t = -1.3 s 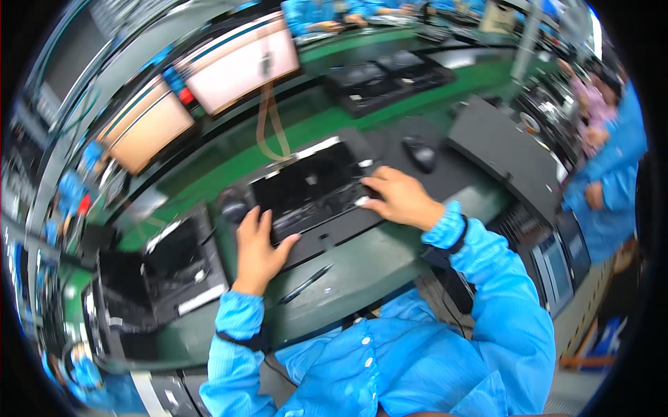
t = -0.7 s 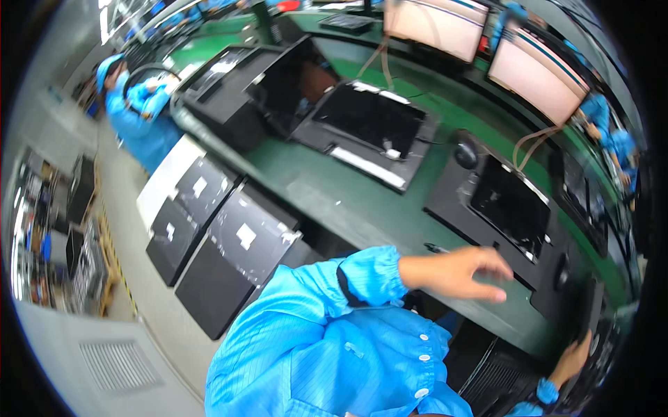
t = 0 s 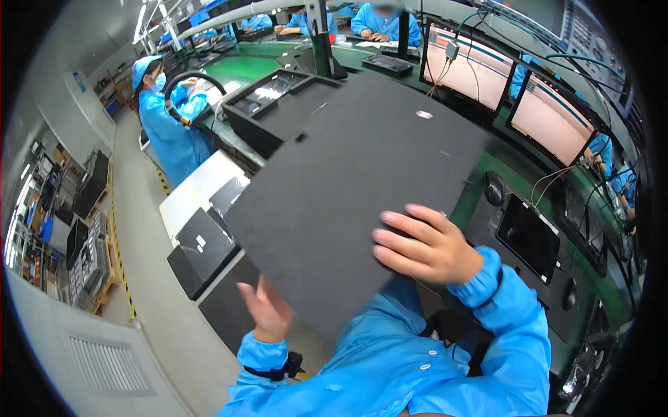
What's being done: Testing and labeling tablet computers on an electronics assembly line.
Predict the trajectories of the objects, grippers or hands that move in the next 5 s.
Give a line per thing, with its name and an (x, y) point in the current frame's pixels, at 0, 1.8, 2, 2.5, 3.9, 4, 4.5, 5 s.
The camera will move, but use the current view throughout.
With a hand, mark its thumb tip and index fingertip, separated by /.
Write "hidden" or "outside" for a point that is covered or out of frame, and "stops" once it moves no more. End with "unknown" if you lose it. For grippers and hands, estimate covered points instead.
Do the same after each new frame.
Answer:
dark grey foam sheet: (350, 193) (280, 92) stops
black tablet on foam tray: hidden (579, 230) (578, 208) (595, 229) (608, 298) stops
grey labeled tablet on foam tray: (232, 302) (232, 302) (232, 302) (232, 302) (232, 302) (232, 302) (232, 302) (279, 269)
left hand: (281, 285)/(269, 257) (438, 266)/(433, 267) (426, 267)/(422, 266) (430, 267)/(428, 267) (462, 288)/(461, 287) (463, 292)/(465, 289) (362, 225)/(359, 216) (315, 295)/(291, 268)
right hand: (398, 255)/(381, 249) (577, 236)/(572, 240) (572, 217)/(569, 217) (587, 226)/(581, 221) (569, 319)/(563, 321) (545, 300)/(545, 300) (479, 292)/(483, 288) (485, 289)/(488, 284)

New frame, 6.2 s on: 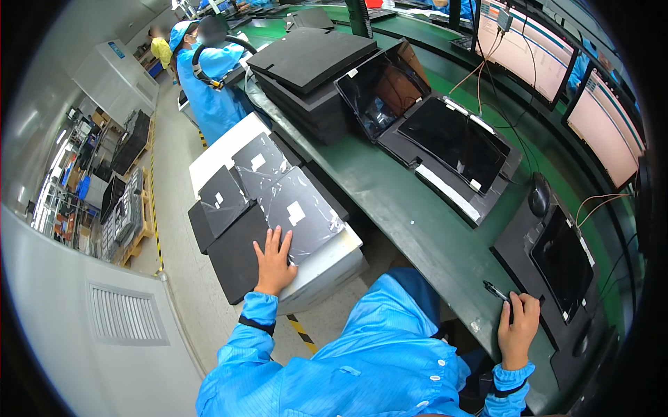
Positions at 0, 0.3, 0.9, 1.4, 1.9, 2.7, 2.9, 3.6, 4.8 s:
grey labeled tablet on foam tray: (282, 227) (268, 203) (272, 223) (286, 213) stops
black cable with black plug: (504, 176) (504, 176) (504, 176) (504, 176) (502, 180) (494, 168) (493, 170) (490, 168) hidden
left hand: (289, 263)/(290, 231) (275, 239)/(273, 209) (279, 259)/(271, 228) (374, 251)/(381, 218) (452, 192)/(452, 157) (446, 185)/(446, 145) (447, 185)/(447, 147) unknown
right hand: (508, 305)/(514, 295) (508, 305)/(513, 295) (500, 306)/(506, 297) (490, 299)/(500, 286) (494, 186)/(500, 179) (491, 177)/(495, 173) (489, 178)/(493, 175) (486, 176)/(490, 171) (483, 156)/(489, 151)

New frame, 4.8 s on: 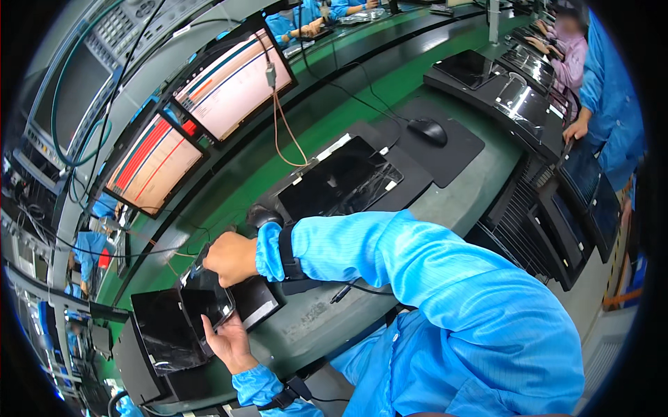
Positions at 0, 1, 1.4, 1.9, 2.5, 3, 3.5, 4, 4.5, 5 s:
black tablet in protective film: (207, 295) (469, 133) (476, 96) (458, 89) (464, 86) (468, 90) (393, 186) (399, 230) (466, 133) (453, 120)
left hand: (201, 317)/(212, 305) (374, 267)/(377, 254) (342, 303)/(339, 298) (342, 303)/(341, 298) (349, 300)/(347, 294) (353, 297)/(350, 292) (398, 303)/(361, 270) (420, 279)/(408, 258) (439, 283)/(438, 268) (435, 284)/(436, 270)
right hand: (224, 278)/(221, 268) (509, 167)/(492, 157) (512, 92)/(502, 94) (482, 86)/(481, 89) (490, 92)/(489, 88) (495, 79)/(494, 81) (461, 148)/(440, 151) (450, 233)/(433, 225) (500, 147)/(493, 146) (480, 129)/(473, 130)

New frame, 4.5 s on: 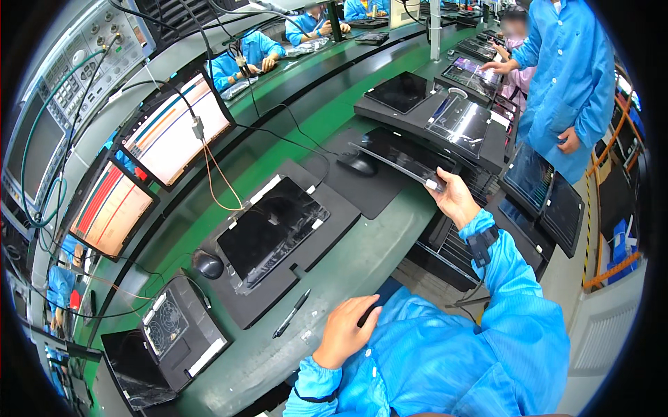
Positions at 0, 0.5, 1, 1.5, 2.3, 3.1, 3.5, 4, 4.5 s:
black tablet in protective film: (399, 158) (387, 147) (381, 145) stops
black tablet in protective film: (272, 231) (272, 231) (272, 231) (272, 231) outside hidden hidden hidden hidden
black cable with white plug: (311, 190) (311, 190) (311, 190) (309, 190) hidden (322, 224) stops
left hand: (379, 310)/(376, 297) (376, 312)/(374, 299) (379, 310)/(378, 297) (298, 258)/(267, 240) outside (230, 402)/(224, 399) (272, 332)/(270, 333) stops
right hand: (438, 167)/(431, 167) (416, 151)/(410, 153) (377, 224)/(381, 221) (319, 193)/(311, 186) (305, 209)/(285, 198) (365, 165)/(365, 143) (352, 175)/(346, 155) (354, 172)/(347, 156) (369, 167)/(369, 136)

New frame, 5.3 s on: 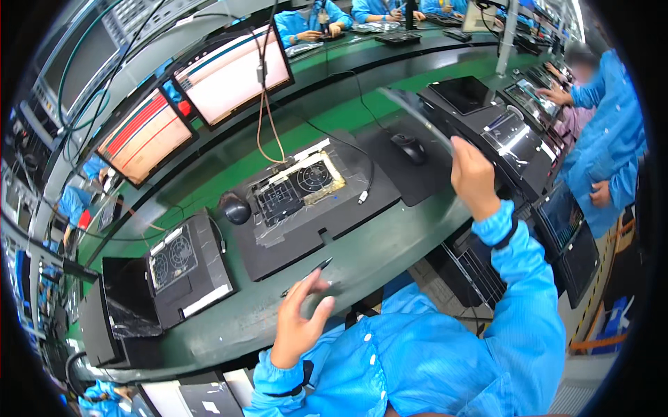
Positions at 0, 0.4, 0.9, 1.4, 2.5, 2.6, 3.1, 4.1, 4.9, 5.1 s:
black tablet in protective film: (420, 117) (252, 262) (235, 276) (247, 275) (313, 193) (312, 193) (308, 192) stops
black tablet in protective film: (130, 296) (130, 296) (130, 296) (130, 296) (130, 296) (130, 296) (130, 296) (130, 296) (120, 305) (131, 336)
black cable with white plug: (363, 196) (337, 220) (298, 256) (307, 264) (358, 162) stops
black cable with black plug: (223, 246) (223, 246) (223, 246) (223, 246) (223, 246) (223, 246) (223, 246) (223, 246) (207, 269) (194, 290)
left hand: (330, 298)/(320, 271) (248, 291)/(249, 277) (226, 308)/(230, 293) (241, 303)/(246, 288) (303, 242)/(269, 209) (301, 239)/(271, 209) (298, 237)/(275, 213) (143, 301)/(118, 293) (122, 315)/(121, 313) (132, 348)/(131, 338)
right hand: (455, 151)/(453, 140) (364, 217)/(351, 200) (308, 262)/(298, 249) (313, 270)/(307, 260) (360, 189)/(367, 177) (367, 203)/(364, 173) (361, 199)/(356, 177) (232, 226)/(219, 213) (216, 271)/(207, 266) (205, 294)/(195, 286)

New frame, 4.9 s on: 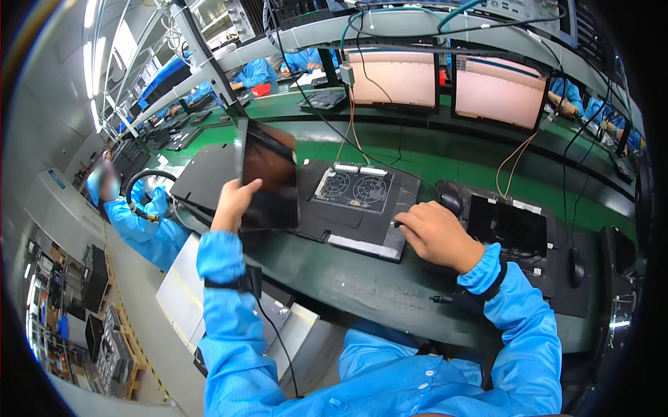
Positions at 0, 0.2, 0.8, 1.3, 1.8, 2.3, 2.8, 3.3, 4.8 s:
black tablet in protective film: (267, 175) (263, 211) (311, 232) (313, 234) (356, 198) (361, 200) (355, 198) stops
black pen: (444, 300) (444, 300) (444, 300) (444, 300) (444, 300) (444, 300) (467, 300) (322, 313) (257, 352)
black cable with black plug: (398, 223) (385, 233) (362, 248) (370, 248) (411, 205) (412, 204) (412, 204) hidden hidden
left hand: (262, 185)/(260, 182) (253, 219)/(261, 211) (298, 247)/(304, 236) (308, 247)/(315, 238) (364, 202)/(371, 198) (342, 229)/(319, 200) (299, 283)/(293, 268) (250, 381)/(227, 375) (262, 378)/(240, 378)
right hand: (406, 232)/(402, 222) (392, 244)/(391, 231) (369, 260)/(372, 246) (374, 255)/(376, 244) (389, 235)/(402, 199) (389, 241)/(401, 208) (478, 309)/(477, 299) (289, 323)/(287, 316) (235, 360)/(232, 357)

